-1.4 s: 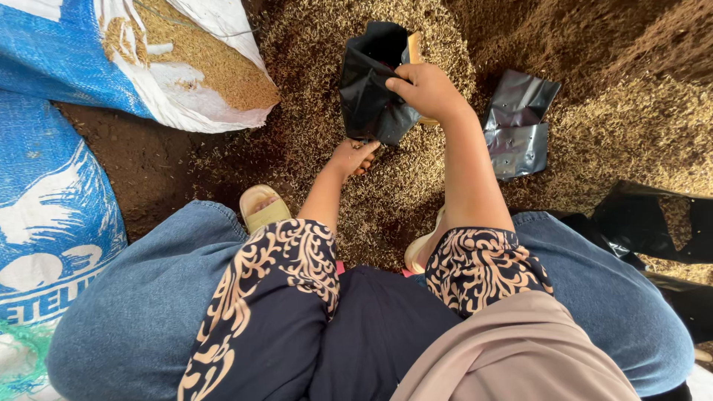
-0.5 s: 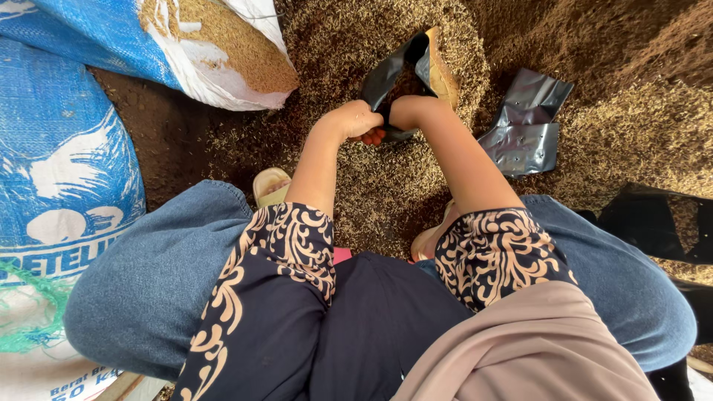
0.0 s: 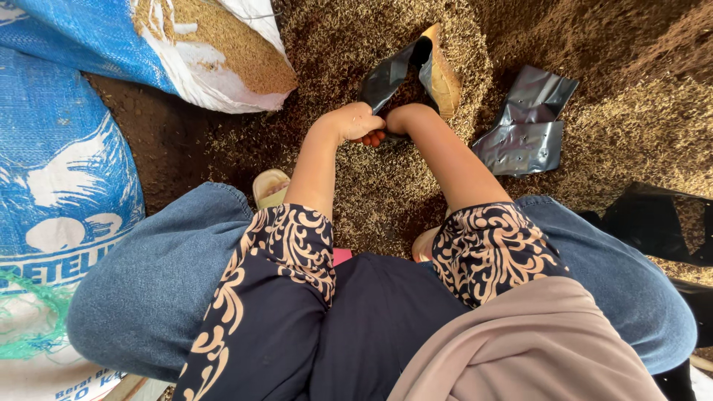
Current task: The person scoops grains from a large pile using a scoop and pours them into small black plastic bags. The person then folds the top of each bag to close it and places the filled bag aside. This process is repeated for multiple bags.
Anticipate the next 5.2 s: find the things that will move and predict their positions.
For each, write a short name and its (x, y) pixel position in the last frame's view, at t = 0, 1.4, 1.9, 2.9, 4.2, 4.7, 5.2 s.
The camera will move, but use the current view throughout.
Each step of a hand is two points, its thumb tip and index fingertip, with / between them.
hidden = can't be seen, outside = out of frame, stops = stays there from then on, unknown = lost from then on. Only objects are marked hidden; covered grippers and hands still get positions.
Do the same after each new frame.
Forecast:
black plastic bag: (399, 89) (414, 104) (412, 101) (388, 92) (635, 161) (609, 202) (596, 214)
left hand: (380, 124)/(379, 139) (380, 96)/(365, 81) (416, 110)/(418, 105) (368, 68)/(359, 77) (599, 146)/(578, 149) (558, 205)/(544, 208) (510, 197)/(506, 197)
right hand: (389, 125)/(394, 128) (426, 67)/(418, 64) (402, 132)/(400, 111) (430, 83)/(431, 84) (649, 170)/(660, 184) (632, 206)/(649, 213) (591, 165)/(584, 168)

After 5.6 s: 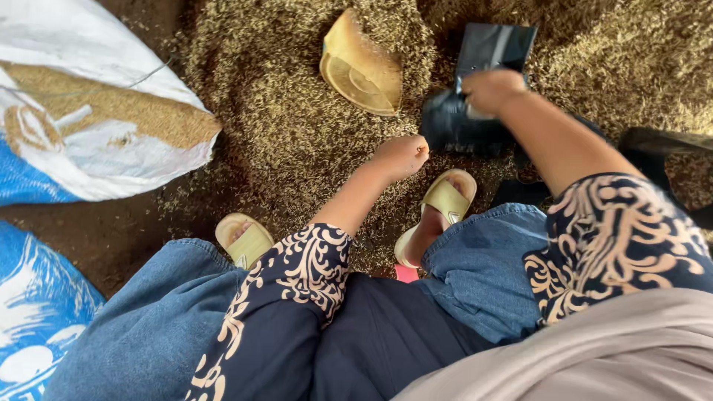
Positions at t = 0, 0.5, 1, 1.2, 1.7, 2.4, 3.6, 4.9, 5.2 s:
black plastic bag: (459, 120) (318, 51) (223, 128) (220, 122) (240, 117) (237, 143) (256, 77) (239, 70) (235, 84)
left hand: (425, 153)/(423, 153) (279, 78)/(289, 70) (195, 112)/(205, 101) (194, 117)/(201, 100) (194, 108)/(197, 103) (211, 114)/(207, 105) (254, 113)/(251, 104) (194, 105)/(194, 100) (202, 121)/(167, 104)
right hand: (480, 100)/(466, 96) (347, 19)/outside (218, 112)/(206, 94) (221, 104)/(208, 82) (241, 78)/(243, 82) (212, 90)/(218, 94) (274, 69)/(275, 81) (302, 65)/(296, 55) (298, 59)/(292, 55)

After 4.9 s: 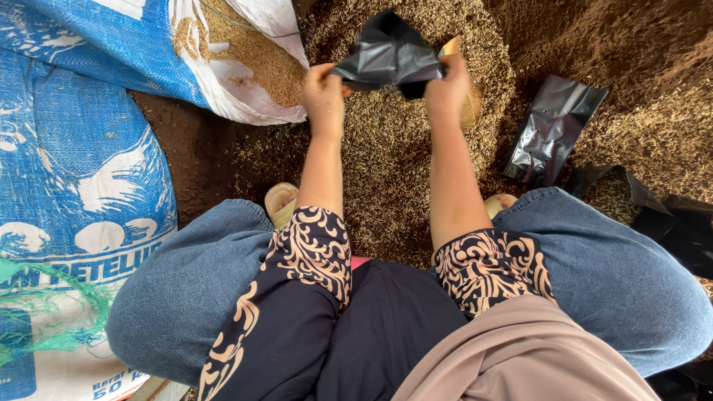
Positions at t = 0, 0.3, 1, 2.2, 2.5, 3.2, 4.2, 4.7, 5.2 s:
black plastic bag: (388, 58) (381, 65) (384, 86) (392, 101) (397, 106) (422, 93) (388, 120) (380, 109) (367, 118)
left hand: (340, 72)/(342, 68) (345, 87)/(327, 61) (336, 94)/(332, 76) (358, 76)/(355, 82) (366, 77)/(355, 82) (396, 137)/(375, 61) (350, 108)/(338, 82) (357, 100)/(349, 93) (336, 118)/(327, 111)
right hand: (439, 72)/(437, 63) (442, 66)/(440, 60) (435, 95)/(432, 69) (414, 63)/(421, 75) (409, 64)/(415, 74) (452, 73)/(445, 72) (429, 90)/(420, 75) (381, 105)/(397, 90) (410, 118)/(411, 103)

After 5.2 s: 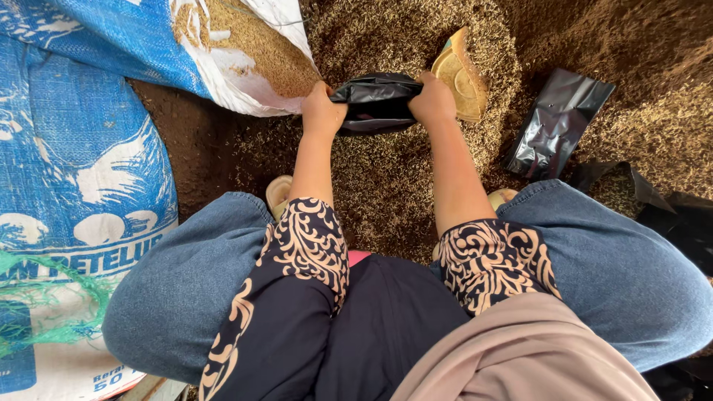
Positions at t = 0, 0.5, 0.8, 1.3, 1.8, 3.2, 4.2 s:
black plastic bag: (377, 104) (364, 104) (362, 96) (396, 91) stops
yellow plastic scoop: (461, 78) (461, 78) (461, 78) (459, 80) (464, 100) (479, 155) (482, 124)
left hand: (340, 105)/(330, 97) (354, 104)/(341, 99) (351, 95)/(341, 93) (311, 79)/(330, 84) (348, 107)/(335, 99) (386, 144)/(363, 147) (458, 158)/(464, 132)
right hand: (415, 105)/(416, 90) (376, 125)/(373, 103) (381, 107)/(367, 99) (475, 85)/(471, 80) (480, 91)/(489, 68) (493, 153)/(530, 123) (468, 131)/(502, 129)

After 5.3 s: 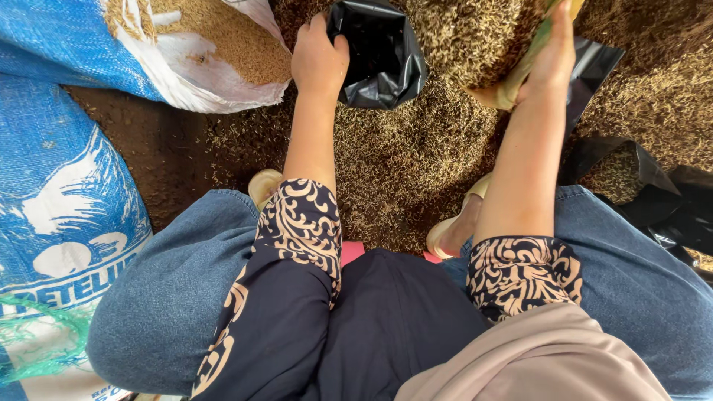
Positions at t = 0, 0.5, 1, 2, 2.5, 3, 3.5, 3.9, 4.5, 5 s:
black plastic bag: (377, 53) (367, 36) (393, 37) (365, 51) (373, 51) (374, 58) (374, 57) (376, 58) (371, 56) (384, 61)
yellow plastic scoop: (519, 61) (502, 56) (450, 72) (468, 26) (488, 1) stops
left hand: (338, 38)/(321, 16) (334, 21)/outside (389, 52)/(390, 30) (347, 82)/(327, 61) (337, 56)/(331, 61) (332, 56)/(320, 46) (322, 29)/(321, 27) (338, 68)/(324, 71) (309, 17)/(310, 52) (310, 100)/(308, 97)
right hand: (564, 10)/(560, 17) (546, 12)/(543, 25) (484, 47)/(474, 59) outside (419, 34)/(424, 33) (419, 35)/(428, 32) (433, 27)/(435, 9) (428, 41)/(442, 35) (457, 7)/(450, 23) (491, 16)/(502, 23)

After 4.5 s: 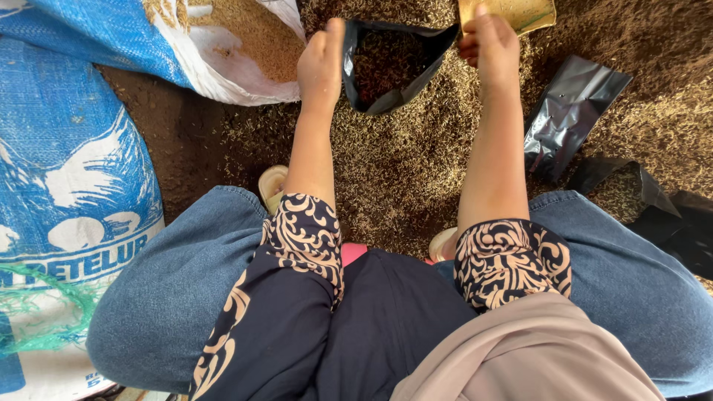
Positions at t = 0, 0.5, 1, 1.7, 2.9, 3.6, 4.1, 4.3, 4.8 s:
black plastic bag: (393, 65) (406, 69) (406, 69) (387, 32) (422, 70) (392, 87) (399, 85) (399, 96) (403, 76)
yellow plastic scoop: (508, 14) (511, 17) (510, 44) (452, 77) (561, 66) (471, 61) (475, 62) (445, 57) (521, 26)
left hand: (335, 26)/(333, 59) (330, 104)/(328, 101) (400, 94)/(386, 25) (368, 12)/(361, 9) (418, 66)/(409, 69) (362, 60)/(360, 67) (384, 66)/(379, 74) (387, 69)/(382, 76) (378, 71)/(370, 76)
right hand: (478, 22)/(470, 38) (510, 33)/(520, 40) (544, 44)/(554, 27) (451, 63)/(482, 50) (604, 27)/(590, 38) (521, 2)/(508, 17) (498, 28)/(541, 22) (444, 27)/(509, 1) outside

